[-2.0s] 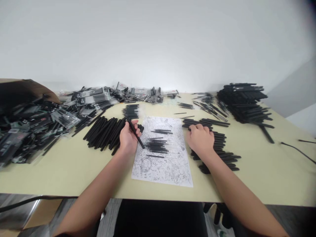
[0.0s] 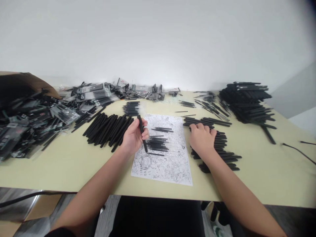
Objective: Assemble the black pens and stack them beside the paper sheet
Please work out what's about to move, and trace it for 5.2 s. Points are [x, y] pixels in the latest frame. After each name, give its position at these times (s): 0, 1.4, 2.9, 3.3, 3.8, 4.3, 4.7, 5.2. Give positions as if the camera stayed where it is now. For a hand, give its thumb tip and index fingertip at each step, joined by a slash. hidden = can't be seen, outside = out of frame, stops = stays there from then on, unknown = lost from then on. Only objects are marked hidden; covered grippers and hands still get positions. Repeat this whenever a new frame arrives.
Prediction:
black pen: [143, 134] [139, 133] [136, 133] [137, 133] [142, 125] [138, 134] stops
black pen barrel: hidden [191, 123] [188, 131] [191, 132] [189, 132] [187, 130] [185, 130] [185, 128]
left hand: [141, 118]/[143, 122] [133, 116]/[136, 117] [141, 118]/[139, 123] [138, 118]/[135, 118] [142, 120]/[141, 125] [135, 119]/[134, 117] [119, 114]/[122, 111] [137, 121]/[138, 116]
right hand: [195, 132]/[192, 128] [197, 129]/[191, 121] [189, 127]/[199, 117] [187, 127]/[196, 114] [185, 129]/[192, 115] [182, 130]/[187, 116] [180, 130]/[182, 118] [179, 130]/[178, 120]

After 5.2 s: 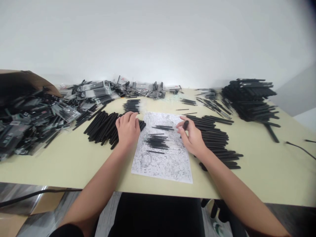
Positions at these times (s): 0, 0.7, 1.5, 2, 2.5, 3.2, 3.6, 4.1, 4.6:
black pen barrel: [185, 126] [169, 128] [169, 128] [167, 128] [171, 131] [171, 128] [170, 128] stops
left hand: [137, 119]/[138, 114] [164, 134]/[163, 123] [160, 128]/[159, 124] [158, 128]/[156, 126] [162, 134]/[166, 130] [155, 128]/[161, 125] [155, 128]/[160, 125] stops
right hand: [179, 129]/[179, 118] [173, 133]/[170, 124] [175, 132]/[172, 127] [174, 133]/[172, 129] [173, 134]/[170, 131] [180, 128]/[179, 132] [178, 129]/[179, 132] [176, 131]/[178, 128] [175, 132]/[177, 125]

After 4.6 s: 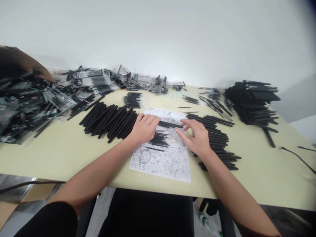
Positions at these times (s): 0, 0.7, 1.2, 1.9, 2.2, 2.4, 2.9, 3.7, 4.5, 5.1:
black pen barrel: [171, 124] [171, 124] [172, 124] [171, 125] [175, 124] [178, 123] [182, 123] [186, 124] [182, 126] [180, 125]
left hand: [154, 124]/[160, 120] [154, 124]/[159, 121] [154, 124]/[159, 121] [154, 124]/[160, 121] [152, 123]/[160, 120] [149, 123]/[159, 119] [147, 123]/[155, 119] [146, 125]/[154, 121] [146, 124]/[154, 121] [147, 122]/[154, 121]
right hand: [178, 130]/[180, 123] [182, 127]/[182, 125] [179, 128]/[181, 122] [180, 128]/[177, 127] [180, 128]/[179, 125] [182, 126]/[182, 124] [187, 126]/[186, 124] [191, 126]/[189, 125] [186, 128]/[184, 127] [185, 128]/[184, 127]

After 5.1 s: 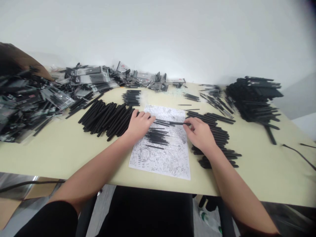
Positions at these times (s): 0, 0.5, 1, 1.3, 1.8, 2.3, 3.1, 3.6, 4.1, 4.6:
black pen barrel: [180, 123] [180, 123] [181, 123] [181, 123] [181, 123] [181, 123] [181, 122] [183, 122] [186, 119] [184, 119]
left hand: [146, 120]/[153, 119] [148, 121]/[156, 120] [148, 122]/[160, 118] [147, 121]/[158, 118] [143, 121]/[158, 114] [146, 120]/[157, 115] [152, 126]/[152, 130] [149, 125]/[152, 127] [152, 120]/[151, 122] [152, 120]/[151, 122]
right hand: [185, 125]/[183, 124] [185, 125]/[183, 125] [186, 125]/[184, 124] [186, 125]/[184, 124] [186, 125]/[185, 124] [186, 125]/[185, 125] [186, 124]/[185, 124] [189, 124]/[187, 123] [192, 122]/[190, 121] [190, 122]/[188, 120]

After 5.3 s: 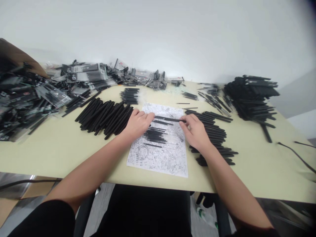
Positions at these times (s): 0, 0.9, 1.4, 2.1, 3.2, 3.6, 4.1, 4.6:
black pen barrel: [176, 120] [171, 123] [171, 127] [171, 136] [171, 149] [169, 150] [169, 151] [169, 155]
thin pen refill: [160, 117] [157, 114] [159, 119] [163, 129] [163, 128] [163, 128] [164, 129] [164, 131]
short black pen tip section: hidden [146, 118] [152, 121] hidden [154, 125] [153, 126] [154, 127] [145, 119]
left hand: [152, 118]/[151, 119] [151, 115]/[150, 110] [149, 119]/[155, 117] [154, 126]/[162, 125] [160, 124]/[159, 121] [159, 124]/[158, 122] [160, 123]/[156, 128] [151, 114]/[147, 119]
right hand: [181, 122]/[179, 121] [174, 128]/[173, 126] [173, 131]/[171, 126] [166, 138]/[164, 135] [165, 138]/[165, 141] [164, 139]/[164, 142] [165, 136]/[169, 141] [165, 141]/[167, 146]

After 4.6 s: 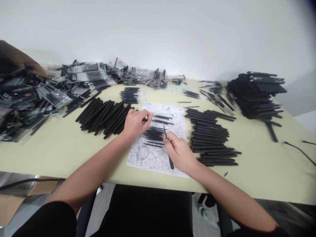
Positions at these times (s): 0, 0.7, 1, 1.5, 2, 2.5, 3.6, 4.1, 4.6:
black pen barrel: [169, 155] [176, 142] [177, 142] [177, 142] [176, 142] [174, 143] [168, 143] [166, 143] [166, 145]
thin pen refill: [164, 131] [175, 121] [175, 121] [175, 120] [174, 121] [169, 125] [158, 133] [157, 135] [156, 136]
short black pen tip section: [145, 119] [149, 132] [150, 134] [149, 134] [149, 133] [147, 121] hidden hidden hidden
left hand: [151, 114]/[147, 119] [155, 134]/[155, 135] [150, 137]/[155, 139] [150, 137]/[154, 138] [151, 135]/[153, 136] [146, 121]/[145, 120] [154, 125]/[152, 125] [155, 129]/[151, 128] [156, 131]/[150, 130]
right hand: [165, 141]/[167, 146] [173, 130]/[173, 134] [173, 129]/[173, 134] [173, 129]/[173, 133] [173, 130]/[172, 133] [170, 133]/[170, 136] [162, 141]/[162, 145] [162, 142]/[160, 143] [161, 144]/[158, 144]

